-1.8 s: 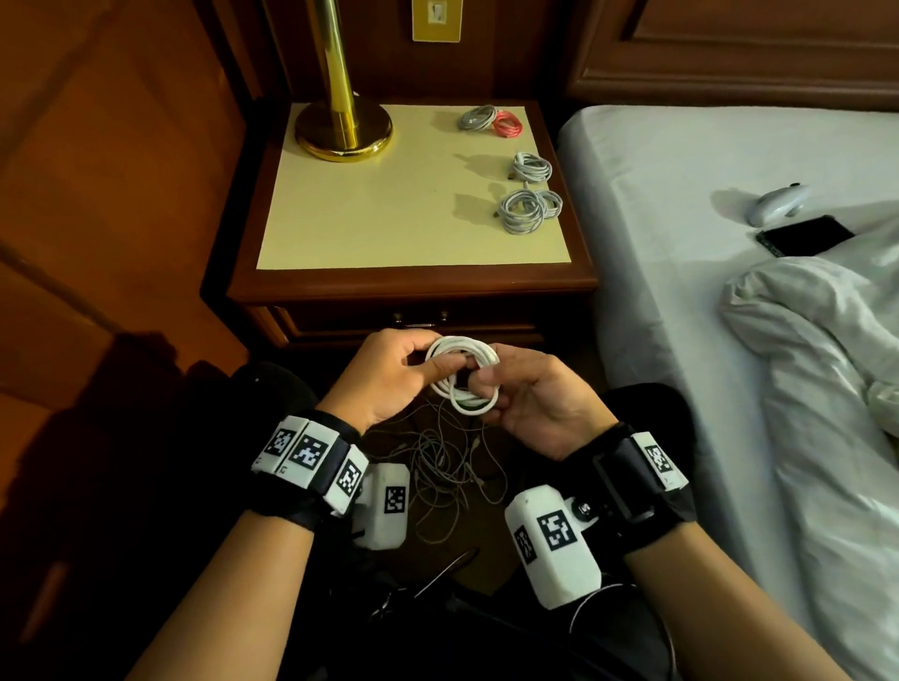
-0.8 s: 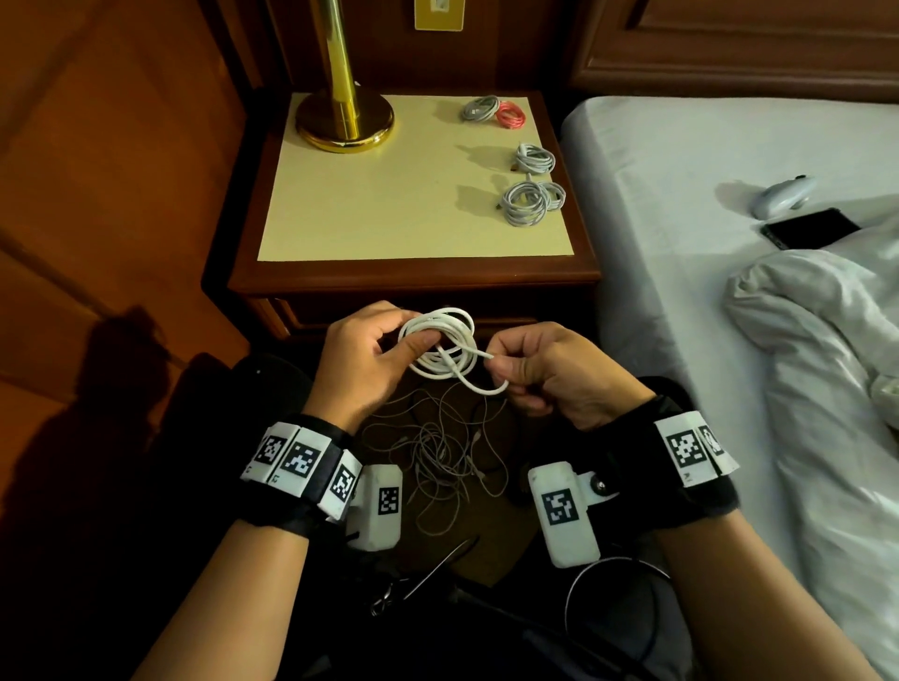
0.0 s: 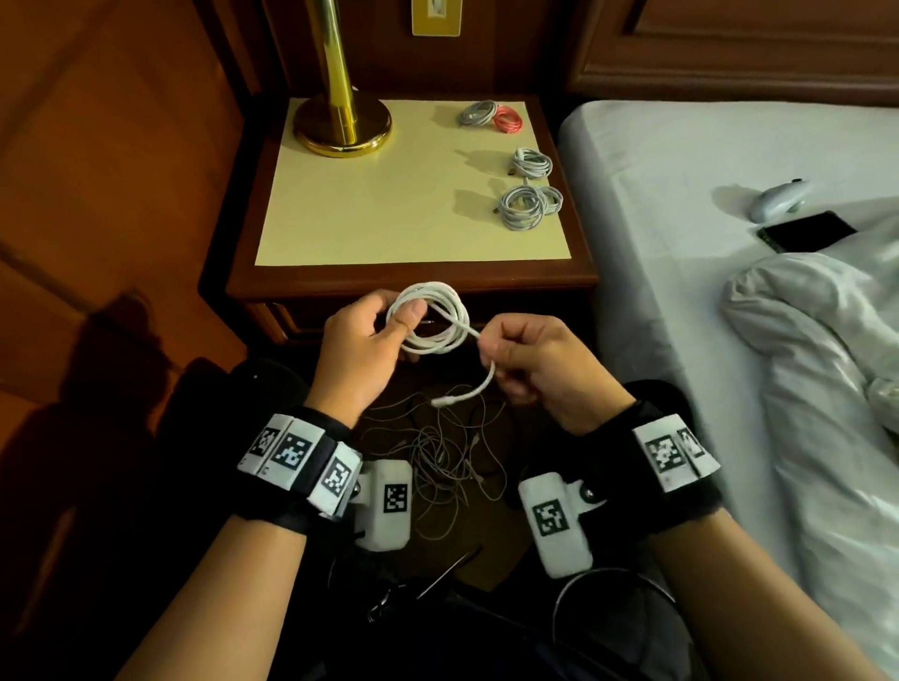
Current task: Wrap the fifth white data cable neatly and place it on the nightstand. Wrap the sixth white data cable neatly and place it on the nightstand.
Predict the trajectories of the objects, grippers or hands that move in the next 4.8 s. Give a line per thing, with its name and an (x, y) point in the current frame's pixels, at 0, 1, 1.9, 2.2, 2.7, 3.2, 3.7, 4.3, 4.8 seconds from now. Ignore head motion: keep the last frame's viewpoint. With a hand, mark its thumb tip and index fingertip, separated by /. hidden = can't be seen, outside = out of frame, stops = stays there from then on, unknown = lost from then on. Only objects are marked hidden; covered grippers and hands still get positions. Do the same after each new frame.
white data cable: (430, 319) (463, 326) (454, 339) (458, 343) (466, 328) (487, 229) (461, 208) stops
left hand: (419, 298)/(422, 307) (451, 304)/(449, 320) (442, 320)/(458, 323) (440, 335)/(457, 335) (439, 318)/(458, 299) (379, 260)/(358, 236) (382, 248)/(357, 220) (371, 249)/(355, 230) (372, 249)/(351, 235)
right hand: (481, 341)/(490, 361) (465, 346)/(457, 337) (466, 369)/(458, 349) (469, 357)/(443, 347) (472, 332)/(470, 330) (493, 234)/(501, 233) (460, 231)/(472, 223) (457, 406)/(457, 412) (424, 458)/(445, 445)

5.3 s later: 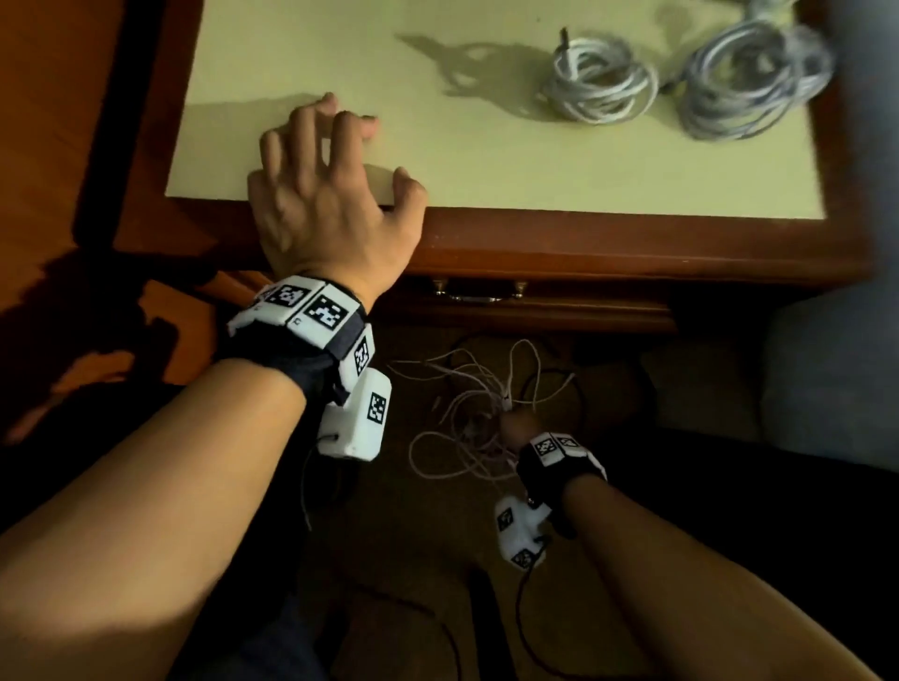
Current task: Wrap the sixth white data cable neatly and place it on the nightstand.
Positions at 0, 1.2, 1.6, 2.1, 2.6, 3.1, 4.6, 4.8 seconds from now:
white data cable: (480, 414) hidden (363, 4) outside hidden outside hidden hidden
thin white data cable: hidden hidden (379, 88) (411, 35) hidden outside hidden hidden

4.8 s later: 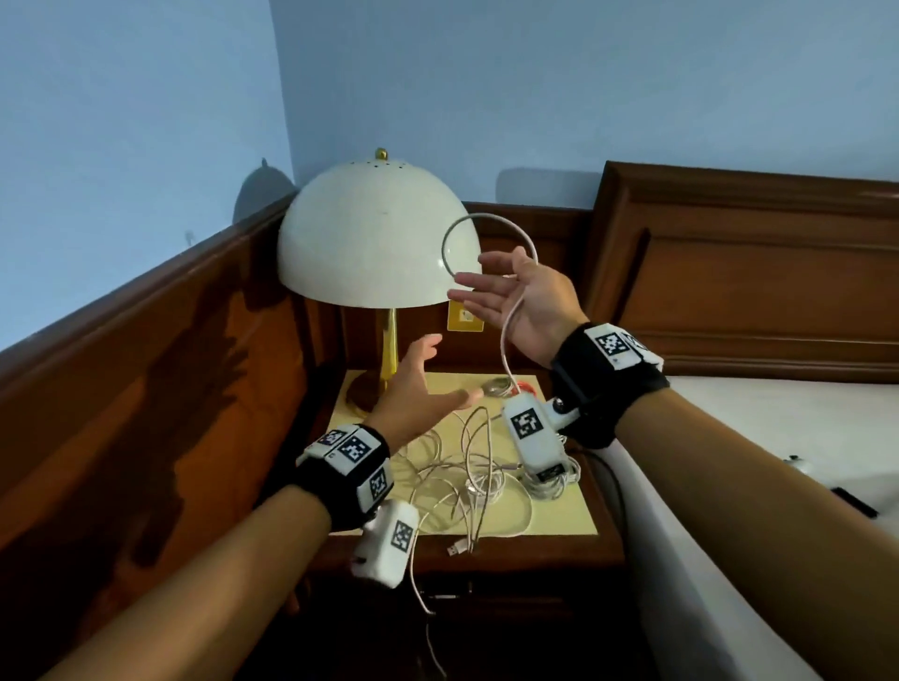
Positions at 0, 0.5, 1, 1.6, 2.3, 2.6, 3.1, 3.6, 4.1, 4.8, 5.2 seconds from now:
white data cable: (506, 330) (551, 340) (530, 385) (531, 283) (503, 325) (512, 280) (527, 289) (486, 390) (558, 574) (544, 551) (513, 556)
left hand: (478, 393)/(442, 339) (494, 461)/(477, 463) (398, 405)/(374, 437) (462, 200)/(483, 233) (486, 332)/(464, 350) (442, 392)/(434, 396) (415, 291)/(418, 321) (424, 298)/(404, 313) (561, 458)/(545, 463) (371, 557)/(368, 587) (350, 529)/(334, 572)
right hand: (520, 253)/(478, 264) (611, 237)/(551, 251) (720, 351)/(665, 358) (596, 406)/(603, 435) (527, 328)/(538, 365) (605, 250)/(591, 287) (574, 359)/(605, 381) (539, 477)/(554, 488) (520, 484)/(537, 486) (670, 592)/(706, 602) (619, 660)/(638, 671)

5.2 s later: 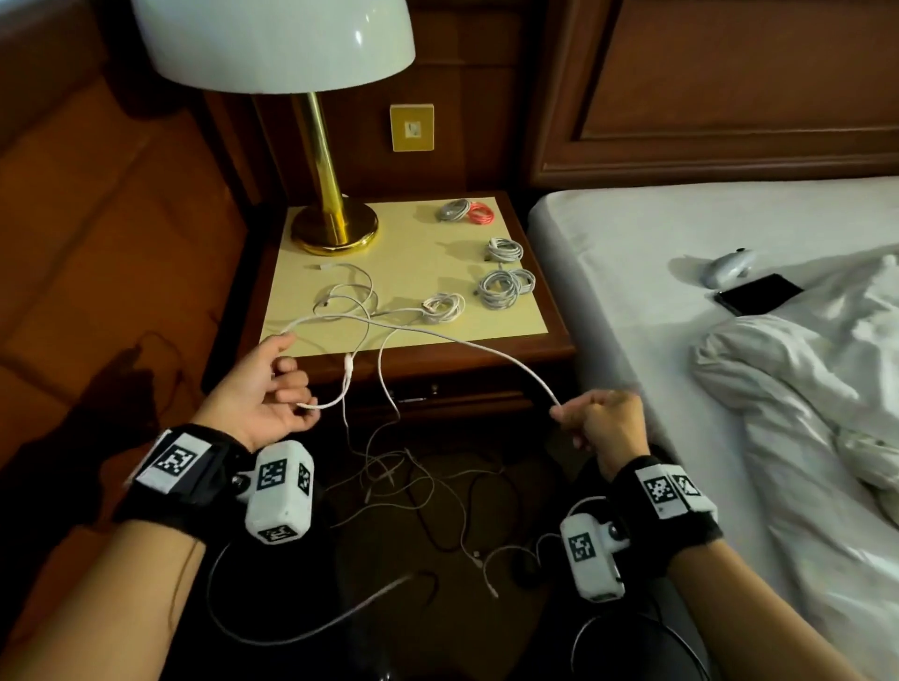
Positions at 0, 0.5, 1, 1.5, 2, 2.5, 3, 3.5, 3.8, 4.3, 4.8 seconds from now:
white data cable: (457, 341) (428, 456) (475, 394) (453, 459) (471, 426) (439, 399) (443, 390) (470, 391) (461, 399) (420, 390) (431, 451)
left hand: (295, 333)/(282, 367) (383, 361)/(403, 382) (423, 401)/(446, 423) (456, 401)/(447, 443) (422, 400)/(445, 408) (294, 366)/(305, 371) (377, 376)/(406, 383) (438, 399)/(466, 415) (426, 386)/(443, 420) (373, 367)/(394, 390) (428, 389)/(453, 417)
right hand: (553, 413)/(567, 417) (498, 438)/(499, 452) (519, 390)/(512, 409) (463, 422)/(471, 442) (490, 408)/(485, 432) (525, 413)/(552, 413) (509, 384)/(502, 397) (540, 349)/(532, 358) (563, 344)/(552, 351) (526, 425)/(534, 437) (446, 456)/(436, 458)

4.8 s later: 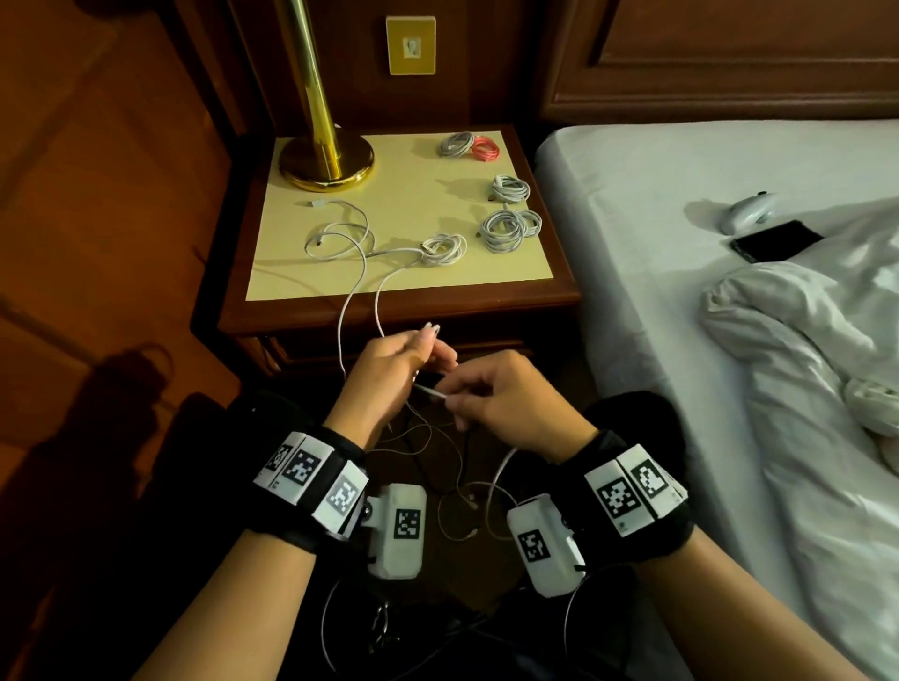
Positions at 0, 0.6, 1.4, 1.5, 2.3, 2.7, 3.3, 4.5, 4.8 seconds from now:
white data cable: (430, 392) (469, 392) (401, 357) (421, 359) (364, 314) (428, 354) (383, 330) (389, 343) (355, 332)
left hand: (427, 328)/(453, 358) (452, 338)/(445, 383) (381, 303)/(405, 329) (409, 318)/(434, 347) (325, 285)/(339, 301) (416, 341)/(439, 361) (345, 304)/(355, 317) (354, 317)/(367, 328) (321, 308)/(335, 314)
right hand: (446, 397)/(435, 399) (472, 344)/(479, 395) (428, 410)/(443, 426) (430, 384)/(441, 404) (481, 375)/(492, 384) (424, 384)/(431, 397) (483, 370)/(494, 377) (483, 365)/(491, 377) (475, 392)/(480, 402)

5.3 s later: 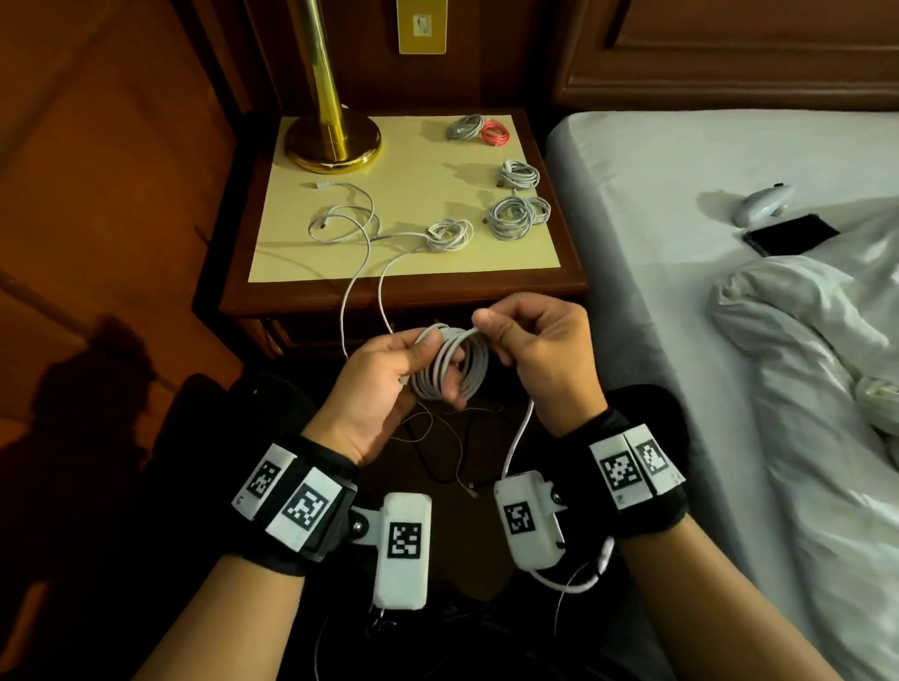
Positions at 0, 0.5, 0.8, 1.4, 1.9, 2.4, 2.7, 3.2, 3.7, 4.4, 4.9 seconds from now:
white data cable: (451, 362) (440, 361) (356, 311) (433, 371) (441, 384) (455, 385) (461, 379) (465, 410) (461, 368) (466, 387) (462, 378)
left hand: (436, 331)/(464, 358) (422, 325)/(432, 347) (322, 278)/(335, 293) (427, 338)/(449, 357) (436, 328)/(444, 365) (437, 323)/(458, 342) (464, 367)/(466, 343) (457, 393)/(471, 381) (448, 356)/(453, 338) (453, 365)/(455, 347) (452, 364)/(459, 345)
right hand: (476, 310)/(483, 329) (469, 345)/(473, 356) (488, 358)/(480, 377) (452, 356)/(441, 357) (456, 351)/(451, 347) (445, 349)/(453, 380) (465, 346)/(469, 377) (502, 349)/(497, 357) (501, 329)/(470, 349) (489, 378)/(476, 382) (468, 380)/(465, 366)

